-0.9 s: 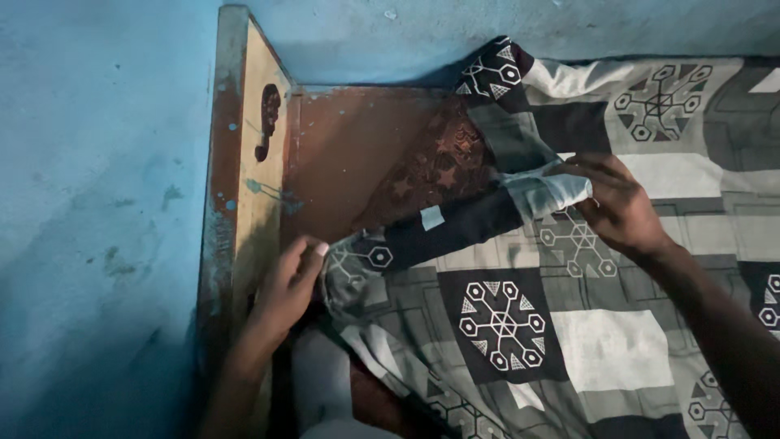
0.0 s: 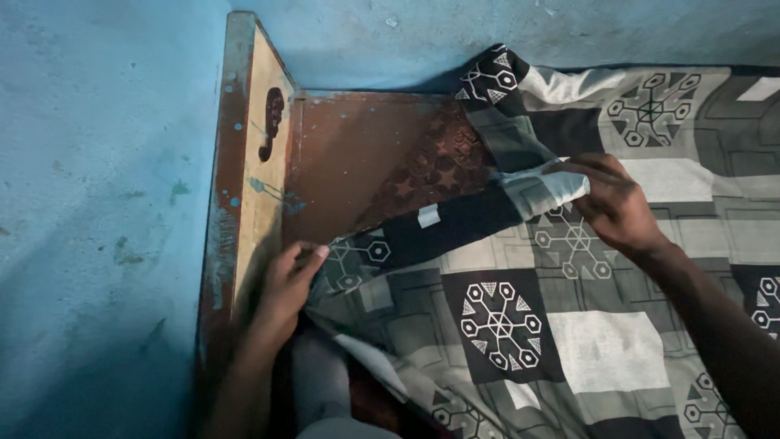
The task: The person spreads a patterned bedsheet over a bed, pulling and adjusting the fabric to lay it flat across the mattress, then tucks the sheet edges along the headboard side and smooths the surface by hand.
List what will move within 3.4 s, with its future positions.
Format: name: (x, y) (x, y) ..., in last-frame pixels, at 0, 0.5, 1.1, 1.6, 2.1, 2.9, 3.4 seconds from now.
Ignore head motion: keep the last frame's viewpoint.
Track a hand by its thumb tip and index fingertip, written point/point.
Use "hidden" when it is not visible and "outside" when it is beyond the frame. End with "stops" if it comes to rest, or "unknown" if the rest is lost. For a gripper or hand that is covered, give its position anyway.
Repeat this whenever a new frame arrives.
black, grey and white patterned bedsheet: (573, 249) (571, 249) (572, 249) (573, 250) (574, 249) (564, 250) (544, 223)
left hand: (324, 249)/(325, 253) (329, 266)/(310, 277) (321, 240)/(306, 257) (332, 250)/(323, 246) (373, 292)/(341, 271) (296, 226)/(292, 238) (315, 223)/(302, 228)
right hand: (573, 201)/(557, 179) (566, 200)/(553, 175) (566, 202)/(549, 175) (567, 202)/(554, 181) (573, 200)/(562, 185) (416, 98)/(410, 64) (310, 74)/(284, 22)

